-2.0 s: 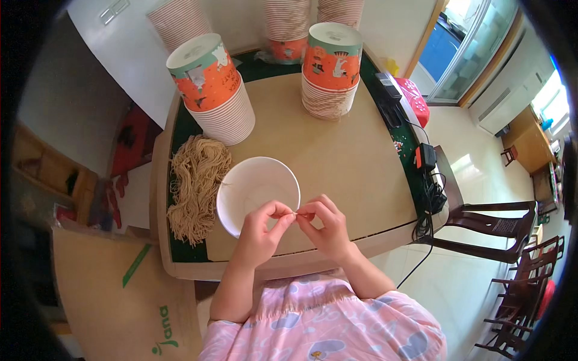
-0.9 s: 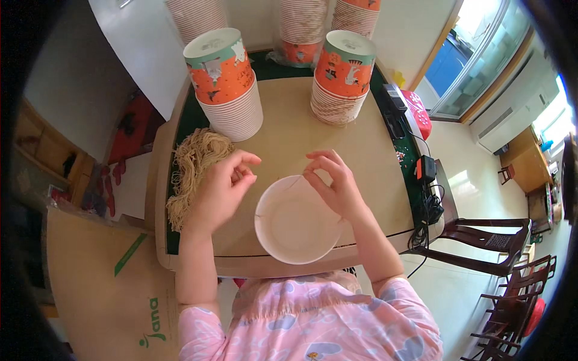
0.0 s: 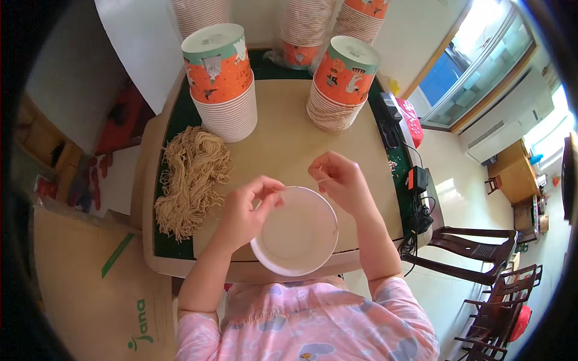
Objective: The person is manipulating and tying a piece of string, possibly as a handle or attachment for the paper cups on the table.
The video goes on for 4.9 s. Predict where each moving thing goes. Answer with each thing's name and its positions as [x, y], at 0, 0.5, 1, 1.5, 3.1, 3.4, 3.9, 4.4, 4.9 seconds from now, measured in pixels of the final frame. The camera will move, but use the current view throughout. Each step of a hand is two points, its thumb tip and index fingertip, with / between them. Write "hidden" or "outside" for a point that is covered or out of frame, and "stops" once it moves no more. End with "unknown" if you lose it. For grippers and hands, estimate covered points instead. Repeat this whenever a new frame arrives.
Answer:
orange and green paper bucket: [295, 231] [305, 221] [285, 230] [287, 222] [386, 108] [371, 43] [346, 68] stops
piece of beige twine: [322, 183] [323, 211] [330, 208] [306, 192] hidden hidden hidden hidden hidden
left hand: [277, 194]/[279, 189] [300, 222]/[307, 215] [324, 216]/[338, 190] [293, 190]/[302, 170] [266, 191]/[265, 175] [257, 191]/[255, 175] [249, 178]/[247, 165] [194, 106]/[194, 107] [191, 101]/[193, 104]
right hand: [312, 171]/[313, 172] [341, 205]/[345, 202] [320, 205]/[328, 193] [319, 199]/[321, 195] [420, 84]/[423, 82] [375, 33]/[378, 24] [346, 91]/[336, 70] [272, 92]/[271, 91] [258, 88]/[258, 93]

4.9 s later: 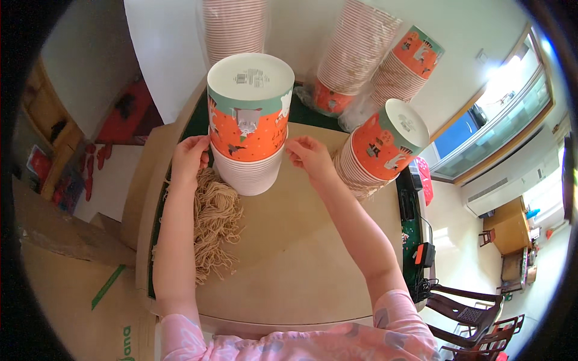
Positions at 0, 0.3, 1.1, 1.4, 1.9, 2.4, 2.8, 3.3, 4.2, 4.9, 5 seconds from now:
orange and green paper bucket: [249, 108] [247, 111] [239, 87] [287, 231] [310, 264] [313, 264] [313, 264] [313, 264] [295, 261] [300, 261] [300, 260]
piece of beige twine: hidden hidden hidden hidden hidden [256, 315] [270, 333] [275, 334] [308, 321] [314, 324] [314, 324]
left hand: [206, 137]/[208, 141] [206, 136]/[206, 142] [179, 101]/[190, 91] [212, 212]/[212, 207] [241, 229]/[237, 227] [283, 353]/[283, 350] outside [260, 325]/[258, 320] [305, 299]/[308, 292] [304, 294]/[311, 287] [304, 293]/[311, 287]
right hand: [288, 141]/[286, 145] [287, 140]/[285, 143] [309, 97]/[303, 98] [348, 239]/[345, 232] [344, 283]/[340, 285] [348, 316]/[342, 315] [292, 358]/[276, 351] [293, 360]/[293, 358] [310, 295]/[307, 298] stops

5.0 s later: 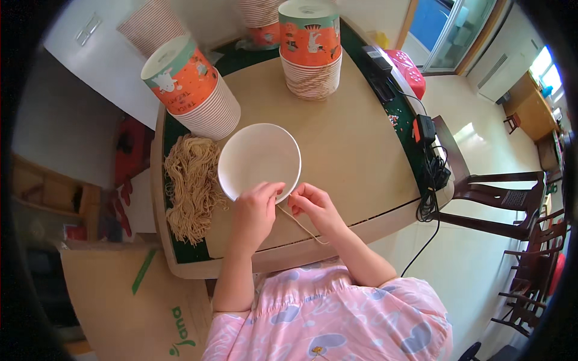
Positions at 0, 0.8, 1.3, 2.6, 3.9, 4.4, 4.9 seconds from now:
orange and green paper bucket: [259, 162] [260, 166] [244, 175] stops
piece of beige twine: [305, 229] [308, 231] [306, 222] [284, 206] [277, 209] [274, 213] [276, 215]
left hand: [276, 194]/[281, 186] [283, 193]/[288, 187] [278, 190]/[278, 187] [296, 165]/[299, 161] [288, 157]/[289, 177] [293, 169]/[293, 175] [292, 166]/[295, 168]

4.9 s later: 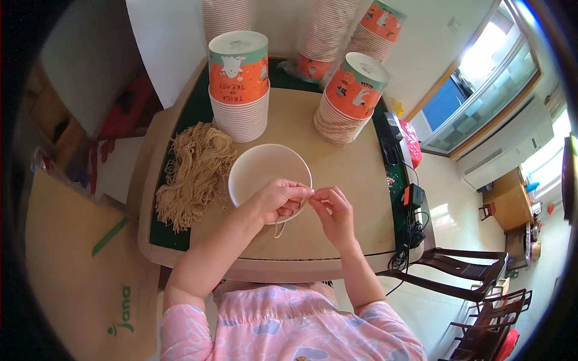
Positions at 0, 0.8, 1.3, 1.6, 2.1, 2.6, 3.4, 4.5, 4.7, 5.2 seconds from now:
piece of beige twine: [279, 229] [308, 211] [303, 214] [304, 212] [304, 212] [304, 211] [292, 209] [295, 210] [298, 212] [292, 210]
left hand: [309, 192]/[310, 194] [306, 218]/[304, 218] [304, 218]/[304, 214] [303, 215]/[302, 212] [301, 211]/[301, 208] [301, 213]/[298, 212] [292, 211]/[293, 199] [292, 210]/[293, 207] stops
right hand: [314, 200]/[314, 197] [314, 210]/[311, 211] [310, 211]/[305, 210] [311, 213]/[306, 208] [312, 211]/[306, 211] [308, 213]/[303, 210] [298, 212]/[299, 209] [301, 214]/[300, 210] [299, 214]/[300, 210] [295, 213]/[297, 209]

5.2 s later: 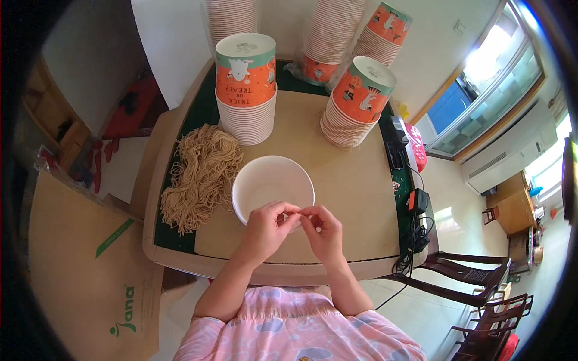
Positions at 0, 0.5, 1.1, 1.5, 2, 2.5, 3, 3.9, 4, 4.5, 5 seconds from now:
orange and green paper bucket: [273, 193] [273, 193] [273, 193] [273, 193] [273, 193] [299, 204] [301, 183] [292, 174] stops
piece of beige twine: [298, 215] [297, 216] [296, 215] [301, 215] [305, 222] [302, 192] [264, 208] [266, 217] [263, 203] [297, 230] [297, 205]
left hand: [296, 216]/[296, 211] [293, 211]/[291, 211] [289, 208]/[288, 209] [299, 212]/[296, 211] [300, 218]/[299, 226] [259, 208]/[267, 200] [257, 200]/[268, 179] [256, 219]/[264, 210] [260, 224]/[266, 218] [295, 212]/[300, 200] [297, 206]/[296, 202]
right hand: [300, 217]/[303, 214] [300, 217]/[303, 217] [299, 217]/[301, 218] [304, 219]/[305, 217] [310, 223]/[312, 222] [337, 181]/[335, 180] [328, 158]/[324, 153] [325, 226]/[319, 218] [344, 220]/[340, 209] [316, 226]/[319, 220] [306, 206]/[308, 202]

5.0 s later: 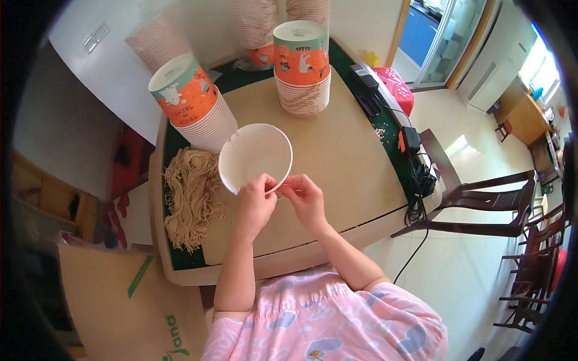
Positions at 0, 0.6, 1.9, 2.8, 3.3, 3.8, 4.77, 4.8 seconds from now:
piece of beige twine: [275, 190] [277, 187] [261, 205] [256, 206] stops
left hand: [274, 191]/[272, 188] [273, 187]/[272, 183] [302, 228]/[302, 221] [292, 228]/[292, 226] [288, 227]/[289, 225] [287, 220]/[286, 220] [284, 223]/[281, 220] [282, 223]/[280, 221]
right hand: [284, 188]/[285, 183] [281, 189]/[282, 183] [323, 196]/[327, 186] [376, 153]/[380, 139] [371, 161]/[370, 147] [331, 188]/[329, 182] [285, 225]/[287, 225] [284, 226]/[286, 225]

